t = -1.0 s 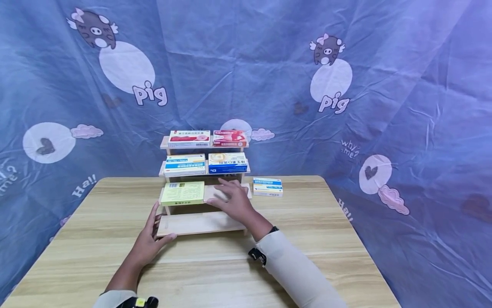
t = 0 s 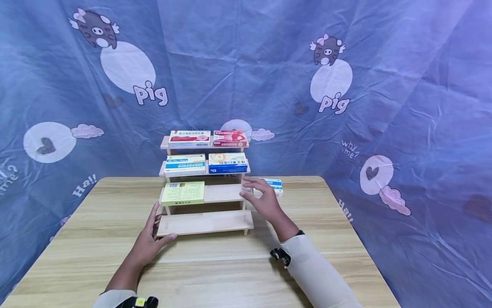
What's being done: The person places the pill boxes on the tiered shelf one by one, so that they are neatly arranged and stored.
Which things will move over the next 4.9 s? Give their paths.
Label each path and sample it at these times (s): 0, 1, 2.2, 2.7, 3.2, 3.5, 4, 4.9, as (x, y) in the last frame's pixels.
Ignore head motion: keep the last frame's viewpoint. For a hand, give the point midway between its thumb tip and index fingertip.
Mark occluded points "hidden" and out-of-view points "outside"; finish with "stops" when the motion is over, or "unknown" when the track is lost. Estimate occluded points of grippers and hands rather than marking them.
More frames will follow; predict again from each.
right hand: (245, 190) (264, 181) (273, 177) (276, 179) (279, 184) (280, 187) stops

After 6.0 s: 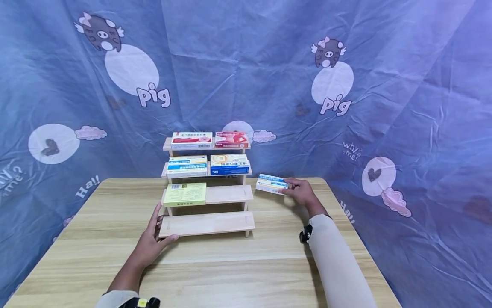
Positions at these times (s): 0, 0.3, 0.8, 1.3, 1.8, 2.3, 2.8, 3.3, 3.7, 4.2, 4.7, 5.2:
white, blue and yellow pill box: (272, 184) (273, 183) (275, 184) (277, 189) (275, 190) (267, 192) (254, 191) (244, 191) (238, 190) (233, 189) stops
right hand: (288, 186) (289, 186) (292, 188) (294, 193) (294, 195) (286, 197) (273, 196) (263, 195) (257, 194) (250, 193) stops

